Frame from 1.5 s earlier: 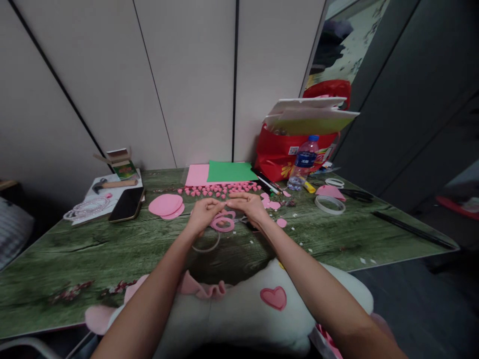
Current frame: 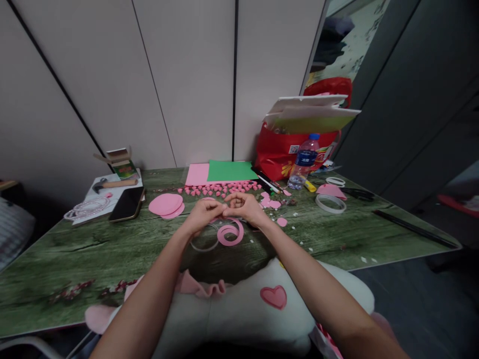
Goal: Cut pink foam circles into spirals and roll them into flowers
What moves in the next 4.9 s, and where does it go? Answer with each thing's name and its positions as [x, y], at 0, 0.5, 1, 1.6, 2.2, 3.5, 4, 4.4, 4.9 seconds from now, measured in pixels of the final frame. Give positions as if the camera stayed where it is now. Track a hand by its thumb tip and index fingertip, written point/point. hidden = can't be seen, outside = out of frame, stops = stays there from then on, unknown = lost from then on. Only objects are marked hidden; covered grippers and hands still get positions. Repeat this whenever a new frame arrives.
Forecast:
left hand: [228, 208]/[227, 215] [231, 216]/[224, 225] [225, 201]/[224, 210] [228, 207]/[230, 204] [227, 218]/[234, 205] [226, 202]/[228, 206] stops
right hand: [225, 215]/[226, 202] [222, 228]/[218, 204] [227, 205]/[224, 200] [229, 202]/[224, 198] [226, 207]/[222, 204] [234, 198]/[235, 196] stops

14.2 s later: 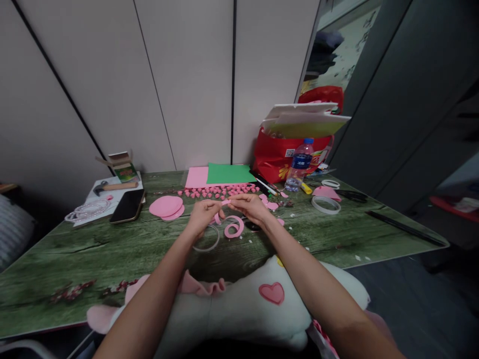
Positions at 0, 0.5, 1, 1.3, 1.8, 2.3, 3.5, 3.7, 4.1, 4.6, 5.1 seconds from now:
pink foam spiral: [234, 224] [234, 225] [231, 220] [227, 215] [225, 215] [227, 211] stops
left hand: [223, 205]/[225, 215] [224, 204]/[225, 214] [224, 204]/[226, 212] [225, 204]/[226, 205] [226, 204]/[226, 202] [230, 209]/[229, 203] [224, 203]/[225, 210] stops

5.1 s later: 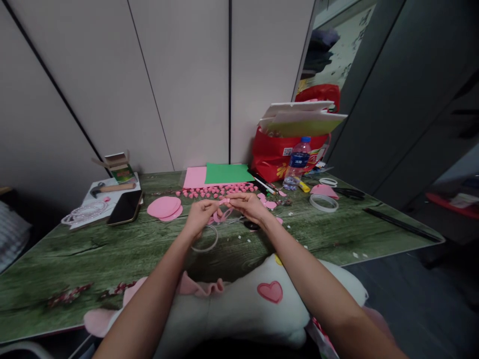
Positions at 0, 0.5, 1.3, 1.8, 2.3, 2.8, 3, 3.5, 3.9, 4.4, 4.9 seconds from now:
right hand: [232, 203]/[229, 197] [231, 203]/[231, 198] [231, 203]/[230, 198] [230, 204]/[231, 200] [230, 204]/[227, 198] [229, 204]/[228, 199] [229, 203]/[228, 198] [227, 206]/[225, 202] [224, 208]/[226, 205] [224, 208]/[224, 204] [219, 215]/[221, 207]

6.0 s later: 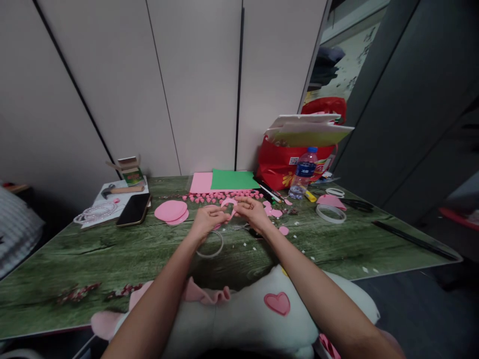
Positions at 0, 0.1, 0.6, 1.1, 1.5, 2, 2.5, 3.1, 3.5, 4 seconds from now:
pink foam spiral: [229, 206] [228, 210] [226, 218] [221, 214] [218, 218] [221, 215] [222, 215] [233, 208] [234, 210] [227, 210]
left hand: [232, 217]/[229, 211] [235, 221]/[231, 212] [237, 224]/[232, 218] [224, 207]/[220, 209] [223, 206]/[220, 206] [221, 205]/[219, 204] [221, 205]/[220, 205] [226, 210]/[223, 206] [232, 217]/[229, 211] [232, 219]/[227, 208]
right hand: [236, 208]/[236, 200] [235, 210]/[234, 200] [230, 216]/[229, 205] [227, 218]/[226, 212] [218, 223]/[217, 223] [226, 217]/[227, 219] [228, 217]/[228, 215] [236, 206]/[238, 205] [236, 204]/[237, 202] [230, 212]/[230, 208]

